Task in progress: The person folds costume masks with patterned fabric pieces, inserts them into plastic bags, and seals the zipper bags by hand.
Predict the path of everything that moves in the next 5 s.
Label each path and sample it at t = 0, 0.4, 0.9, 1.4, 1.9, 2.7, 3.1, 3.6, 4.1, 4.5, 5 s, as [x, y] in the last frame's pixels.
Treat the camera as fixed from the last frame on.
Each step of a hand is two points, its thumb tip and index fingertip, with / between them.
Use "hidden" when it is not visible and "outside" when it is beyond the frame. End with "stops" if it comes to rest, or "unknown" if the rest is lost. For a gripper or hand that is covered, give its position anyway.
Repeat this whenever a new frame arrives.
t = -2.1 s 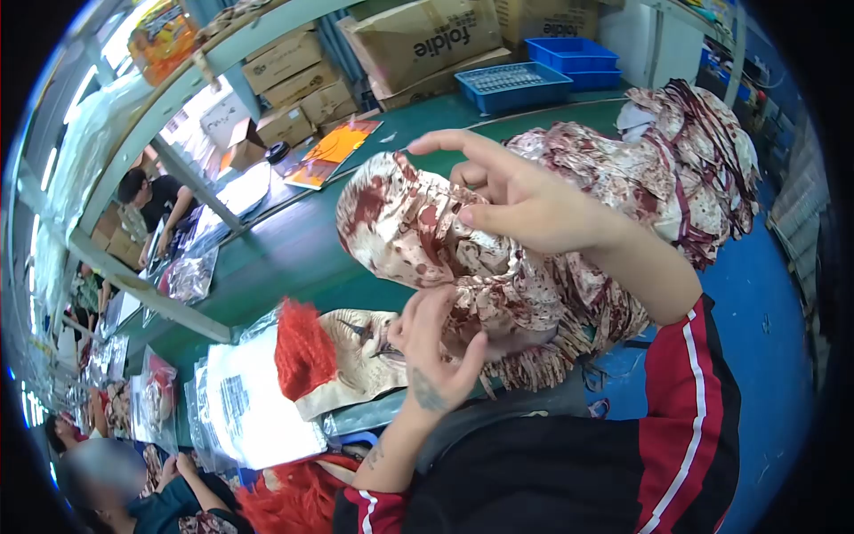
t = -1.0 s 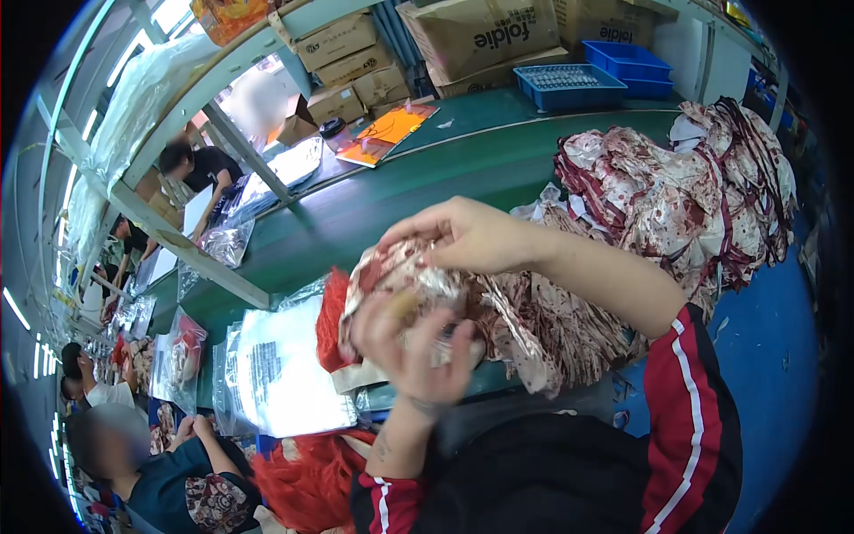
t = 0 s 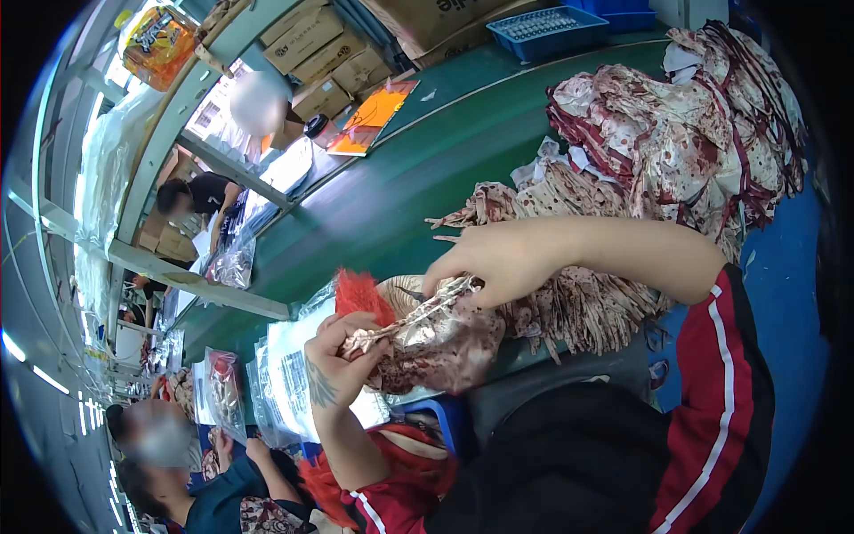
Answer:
white blood-splatter cloth with maroon trim: [440, 344] [473, 310] [453, 307] [430, 322] [414, 300] [425, 319] [457, 375] [427, 334] [434, 328] [436, 329] [417, 328]
left hand: [383, 345]/[374, 334] [426, 381]/[418, 358] [437, 358]/[421, 366] [387, 315]/[386, 301] [402, 316]/[414, 293] [394, 350]/[382, 324] [444, 339]/[415, 326] [419, 279]/[402, 282] [421, 282]/[410, 286] [430, 262]/[425, 260] [551, 255]/[548, 242]
right hand: [473, 304]/[424, 291] [501, 272]/[470, 274] [485, 246]/[469, 242] [423, 272]/[409, 256] [438, 323]/[418, 302] [457, 313]/[434, 294] [453, 348]/[438, 342] [461, 343]/[451, 334] [480, 342]/[481, 325] [553, 233]/[555, 209] [553, 239]/[542, 213]

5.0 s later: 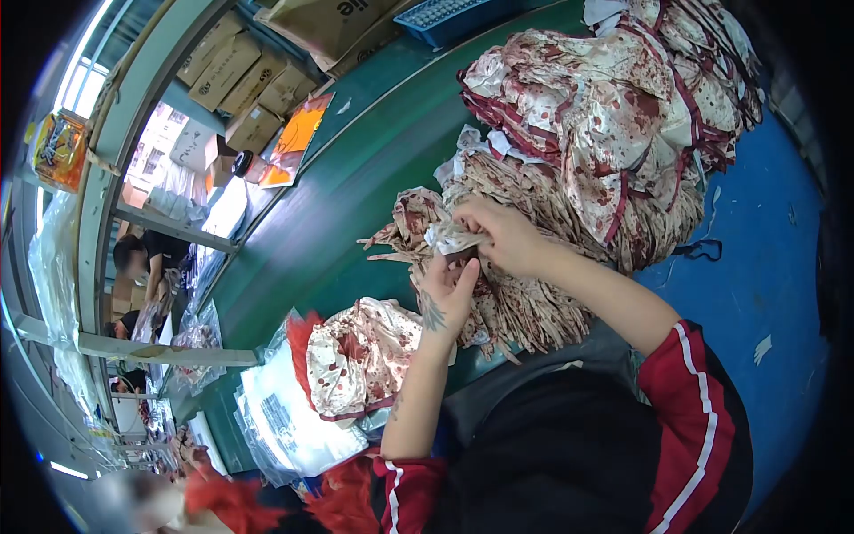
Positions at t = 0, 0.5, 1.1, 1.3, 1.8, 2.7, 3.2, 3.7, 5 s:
beige fringed blood-stained fabric piece: [487, 274] [494, 283] [490, 270] [497, 280] [494, 285] [494, 288] [497, 280] [467, 156] [361, 376]
left hand: [478, 264]/[473, 249] [460, 267]/[452, 255] [433, 236]/[418, 234] [445, 259]/[415, 258] [454, 264]/[437, 258] [459, 269]/[451, 265] [453, 270]/[436, 254] [445, 265]/[433, 258] [320, 364]/[309, 350]
right hand: [479, 242]/[461, 218] [479, 264]/[470, 250] [464, 241]/[460, 233] [475, 250]/[474, 246] [473, 275]/[471, 262] [465, 274]/[464, 258] [461, 234]/[463, 232] [421, 59]/[425, 68] [393, 367]/[390, 365]

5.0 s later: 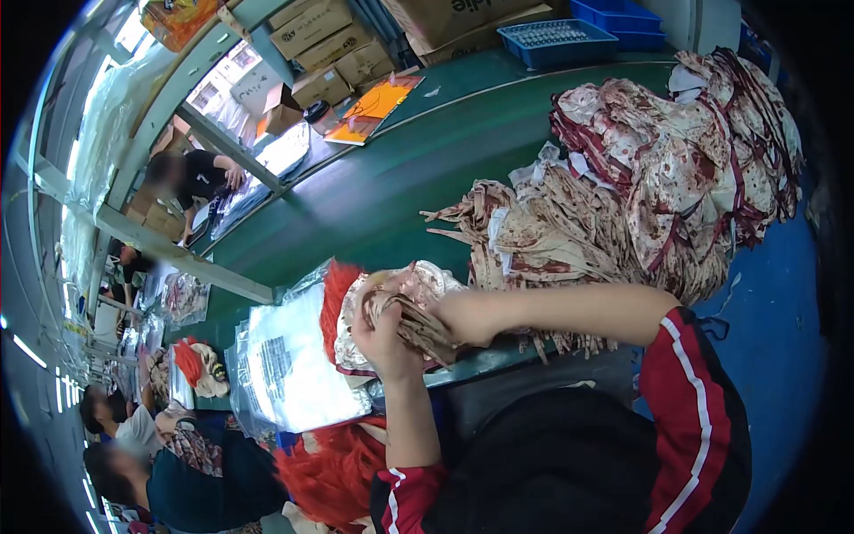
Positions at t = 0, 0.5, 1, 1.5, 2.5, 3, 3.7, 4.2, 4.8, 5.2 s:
white blood-splatter cloth with maroon trim: [411, 291] [421, 322] [415, 317] [419, 321] [409, 286] [424, 314] [405, 318] [416, 311] [409, 315] [400, 310]
left hand: [390, 296]/[382, 279] [393, 293]/[389, 289] [401, 285]/[386, 283] [406, 302]/[381, 292] [428, 313]/[394, 284] [418, 334]/[393, 284] [388, 308]/[368, 264] [417, 347]/[398, 280] [417, 359]/[401, 283] [348, 343]/[330, 293]
right hand: [443, 329]/[438, 327] [415, 274]/[410, 268] [398, 281]/[401, 277] [401, 288]/[401, 276] [408, 303]/[414, 272] [422, 289]/[420, 262] [434, 317]/[437, 300] [446, 330]/[432, 300] [453, 367]/[424, 341] [459, 387]/[425, 369]

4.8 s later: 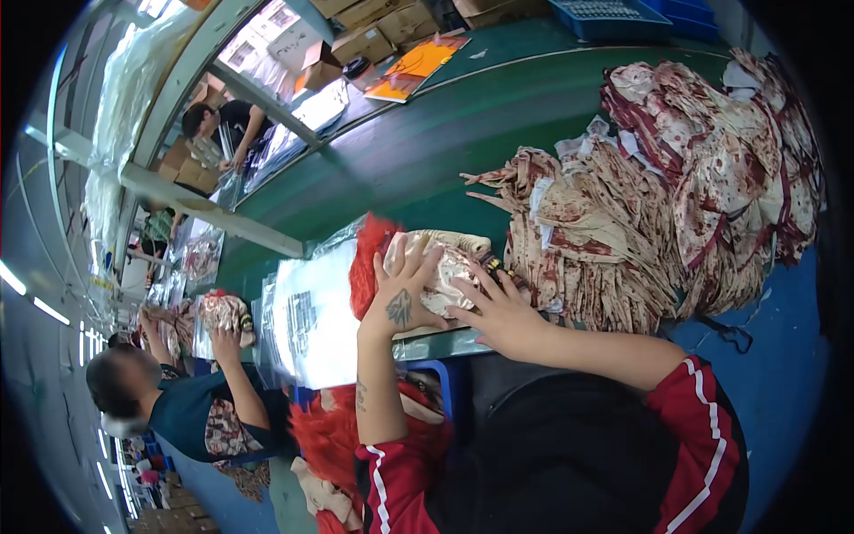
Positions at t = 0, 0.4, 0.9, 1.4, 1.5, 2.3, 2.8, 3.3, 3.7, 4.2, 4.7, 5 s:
clear plastic zipper bag: hidden hidden [325, 311] [317, 307] [309, 314] [351, 269] [449, 262] [444, 263] [448, 258] [456, 255] [479, 277] [478, 269]
left hand: [444, 326]/[435, 246] [374, 304]/[360, 252] [319, 303]/[306, 295] [271, 311]/[284, 297] [256, 316]/[270, 294] [405, 244]/[389, 222] [509, 273]/[512, 276] [512, 278]/[513, 281] [529, 289]/[521, 296] [491, 293]/[479, 307] [534, 296]/[520, 308] [579, 294]/[571, 297]
right hand: [479, 339]/[453, 310] [482, 362]/[450, 339] [498, 366]/[463, 352] [499, 365]/[463, 353] [499, 365]/[462, 353] [490, 301]/[474, 268] [517, 285]/[513, 243] [518, 276]/[526, 266] [520, 276]/[534, 281] [530, 295]/[545, 300] [509, 316]/[505, 307] [445, 317]/[407, 290]

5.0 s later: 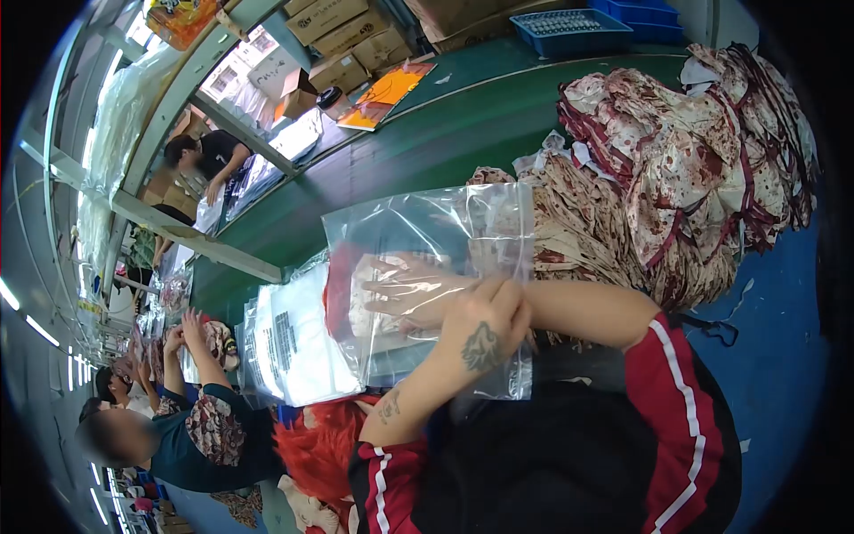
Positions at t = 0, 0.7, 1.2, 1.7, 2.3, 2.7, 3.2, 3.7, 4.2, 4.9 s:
white blood-splatter cloth with maroon trim: [390, 296] [390, 296] [390, 296] [390, 296] [390, 296] [390, 296] [394, 317] [387, 290] [404, 247] [403, 313]
clown mask with red hair: [350, 300] [350, 300] [350, 300] [350, 300] [350, 300] [350, 300] [355, 321] [343, 288] [337, 247] [311, 305]
clear plastic zipper bag: [430, 283] [417, 270] [423, 283] [300, 316] [316, 297] [328, 294] [327, 296] [287, 318] [334, 304] [312, 282]
left hand: [521, 298]/[513, 302] [452, 278]/[446, 277] [448, 317]/[446, 307] [250, 302]/[245, 303] [283, 309]/[281, 316] [303, 304]/[305, 284] [293, 305]/[302, 279] [229, 325]/[243, 301] [285, 306]/[296, 281] [319, 289]/[329, 250]
right hand: [405, 330]/[368, 306] [385, 326]/[365, 302] [402, 333]/[382, 321] [362, 351]/[355, 349] [375, 289]/[365, 271] [384, 288]/[386, 257] [388, 299]/[388, 293] [387, 251]/[389, 245] [425, 206]/[412, 182] [397, 280]/[392, 268]

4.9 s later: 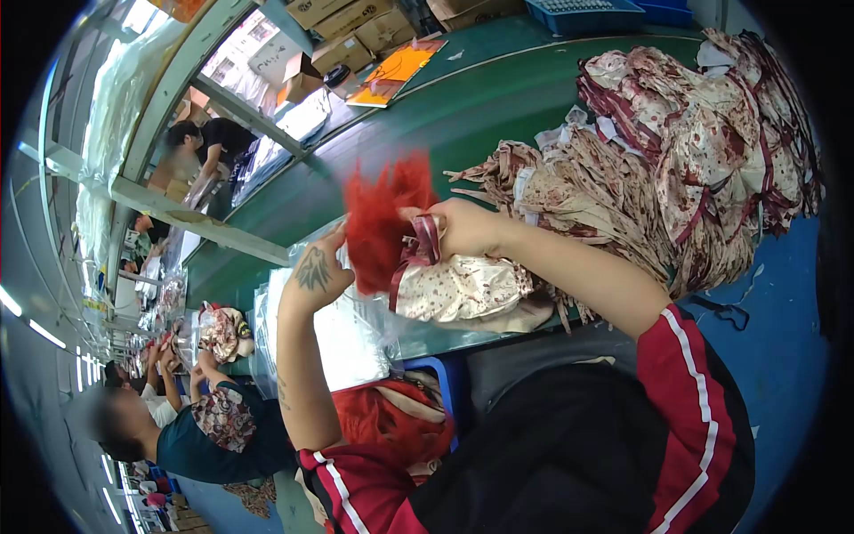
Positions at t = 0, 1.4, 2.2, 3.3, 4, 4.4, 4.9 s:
white blood-splatter cloth with maroon trim: [458, 286] [444, 273] [420, 281] [507, 230] [457, 244] [456, 248] [443, 253]
clown mask with red hair: [414, 260] [420, 260] [399, 278] [404, 261] [394, 270] [394, 274] [385, 274]
clear plastic zipper bag: [334, 260] [371, 241] [431, 275] stops
left hand: [342, 268]/[352, 226] [407, 311]/[407, 319] [534, 306]/[523, 324] [486, 203]/[484, 209] [448, 192]/[451, 194] [441, 190]/[443, 192] [442, 187]/[444, 190]
right hand: [427, 255]/[421, 243] [401, 238]/[400, 215] [379, 251]/[368, 237] [417, 273]/[399, 256] [509, 331]/[517, 327] [524, 316]/[534, 314] [520, 304]/[529, 298]

